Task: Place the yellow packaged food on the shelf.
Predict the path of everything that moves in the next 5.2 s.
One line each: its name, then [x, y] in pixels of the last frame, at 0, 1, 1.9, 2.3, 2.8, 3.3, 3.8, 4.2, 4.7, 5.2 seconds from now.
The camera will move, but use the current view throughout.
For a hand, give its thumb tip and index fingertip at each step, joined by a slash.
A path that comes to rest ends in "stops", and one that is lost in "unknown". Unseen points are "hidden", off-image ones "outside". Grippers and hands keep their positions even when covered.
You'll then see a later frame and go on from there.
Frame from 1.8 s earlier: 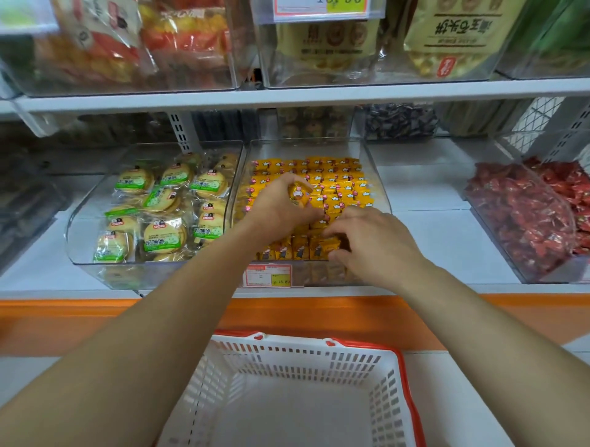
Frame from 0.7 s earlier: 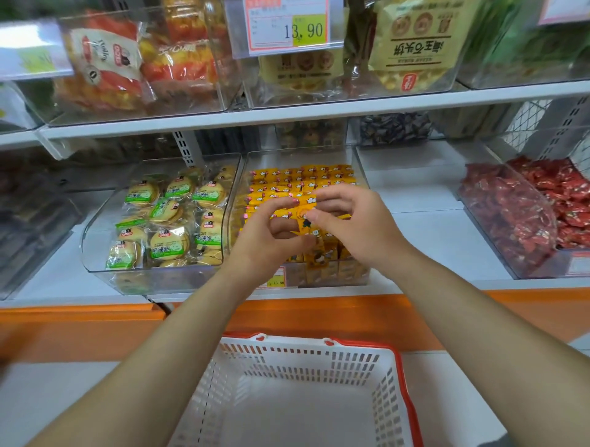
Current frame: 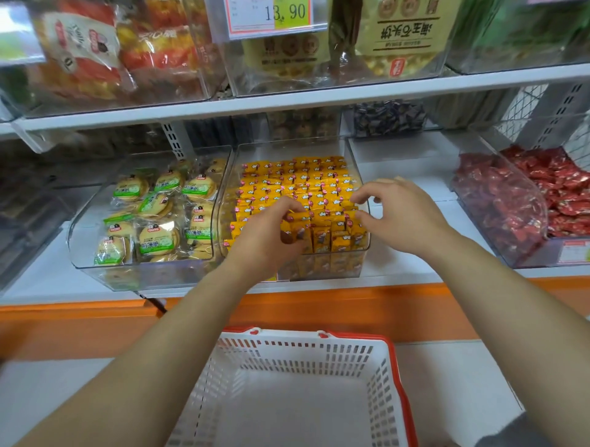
yellow snack packet: [300, 230] [322, 238] [322, 238] hidden hidden hidden hidden hidden hidden hidden
left hand: [304, 242]/[303, 211] [352, 216]/[350, 216] [354, 212]/[355, 210] [344, 249]/[342, 229] [345, 248]/[339, 228] [344, 246]/[337, 227] [356, 230]/[351, 213] [367, 240]/[356, 226] [365, 237]/[352, 220] [361, 233]/[340, 216]
right hand: [355, 211]/[349, 202] [349, 253]/[345, 233] [353, 268]/[340, 234] [365, 240]/[347, 216] [351, 242]/[342, 219] [349, 245]/[339, 224] [362, 236]/[357, 216] [367, 225]/[366, 202] [365, 225]/[364, 204] [360, 232]/[359, 206]

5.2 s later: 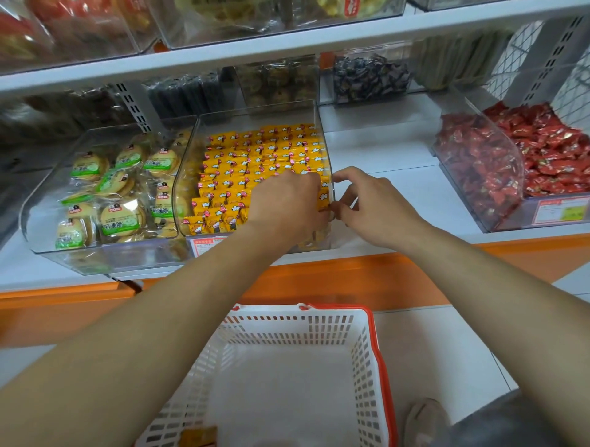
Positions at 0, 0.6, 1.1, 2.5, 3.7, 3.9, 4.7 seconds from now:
left hand: [332, 202]/[311, 185] [332, 203]/[316, 195] [330, 204]/[306, 203] [304, 212]/[305, 191] [273, 195]/[277, 194] [269, 193]/[274, 192] [275, 193]/[275, 191]
right hand: [331, 202]/[330, 174] [332, 201]/[330, 175] [335, 203]/[330, 175] [314, 207]/[311, 205] [284, 225]/[265, 204] [279, 215]/[265, 200] [284, 219]/[277, 197]

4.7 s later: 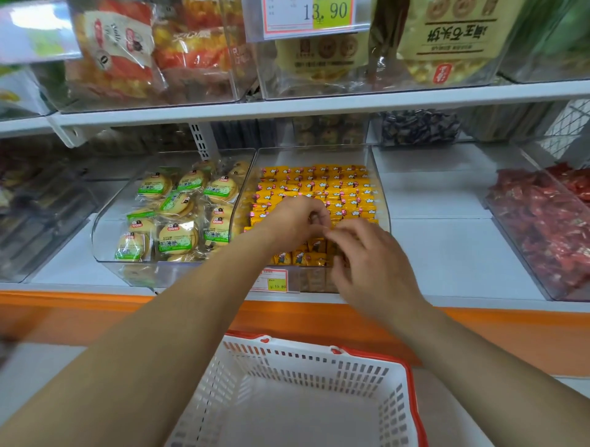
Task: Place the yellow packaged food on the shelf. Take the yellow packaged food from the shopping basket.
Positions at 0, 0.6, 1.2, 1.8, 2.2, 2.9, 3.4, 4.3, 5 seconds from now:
left hand: [326, 231]/[328, 230] [324, 243]/[322, 243] [324, 247]/[323, 230] outside/[158, 430] outside outside outside outside outside
right hand: [337, 259]/[330, 236] [333, 249]/[331, 252] [336, 248]/[329, 242] outside outside outside outside outside outside

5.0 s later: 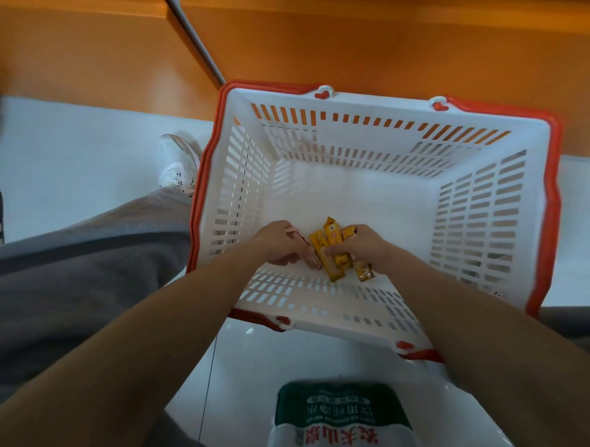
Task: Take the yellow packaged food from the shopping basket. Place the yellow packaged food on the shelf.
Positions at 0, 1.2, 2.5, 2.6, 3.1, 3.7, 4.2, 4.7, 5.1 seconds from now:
yellow snack packet: [325, 255] outside hidden hidden outside hidden outside hidden hidden
pink snack packet: [303, 247] hidden hidden hidden hidden hidden outside hidden hidden
right hand: [323, 253]/[335, 247] outside unknown

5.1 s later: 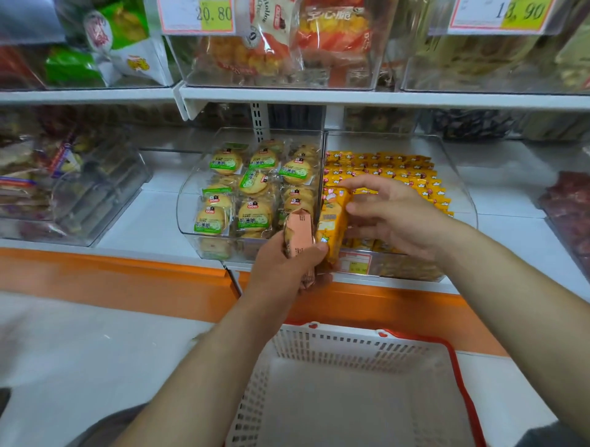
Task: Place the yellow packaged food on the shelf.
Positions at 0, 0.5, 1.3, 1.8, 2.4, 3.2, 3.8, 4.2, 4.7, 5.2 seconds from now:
yellow snack packet: [332, 224] [321, 203] [347, 232] [347, 233] [347, 233] [347, 233] [347, 233] hidden hidden hidden
pink snack packet: [299, 238] [281, 232] [286, 218] [311, 228] [298, 209] [328, 227] [331, 232] [331, 232] [331, 232] [325, 235]
left hand: [324, 244]/[316, 231] [303, 228]/[295, 223] [302, 235]/[282, 205] [319, 240]/[309, 209] [308, 227]/[293, 191] [329, 234]/[325, 206] [325, 239]/[326, 201] [340, 268]/[341, 236] [322, 248]/[308, 217] [330, 235]/[314, 226]
right hand: [341, 205]/[333, 190] [345, 199]/[349, 188] [347, 227]/[344, 201] [324, 197]/[313, 179] [323, 213]/[321, 217] [324, 206]/[326, 210] [360, 262]/[358, 214] [359, 284]/[359, 229] [344, 283]/[340, 228] [329, 225]/[324, 230]

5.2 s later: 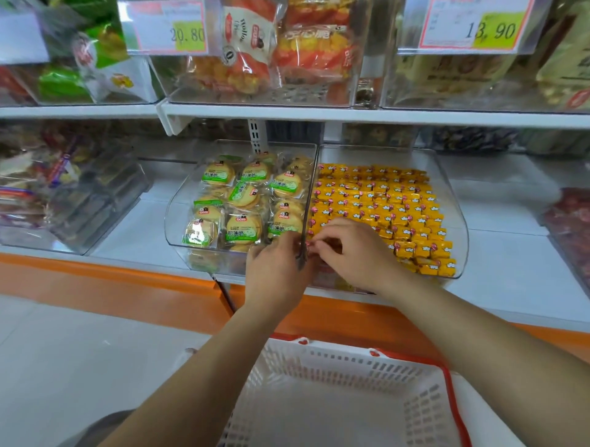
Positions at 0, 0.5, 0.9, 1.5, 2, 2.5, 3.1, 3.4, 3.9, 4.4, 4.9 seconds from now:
left hand: [316, 250]/[301, 241] [316, 241]/[316, 229] [320, 246]/[318, 238] [315, 254]/[317, 238] [309, 261]/[319, 256] [306, 267]/[314, 261] [369, 244]/[355, 213] [366, 238]/[360, 209] [367, 218]/[363, 196] [368, 206]/[363, 190] [364, 192]/[360, 175]
right hand: [314, 240]/[310, 245] [323, 221]/[315, 220] [318, 221]/[320, 223] [325, 204]/[326, 210] [319, 207]/[322, 212] [318, 240]/[318, 248] [374, 240]/[381, 210] [375, 232]/[378, 206] [377, 221]/[381, 199] [380, 206]/[384, 188] [377, 192]/[380, 177]

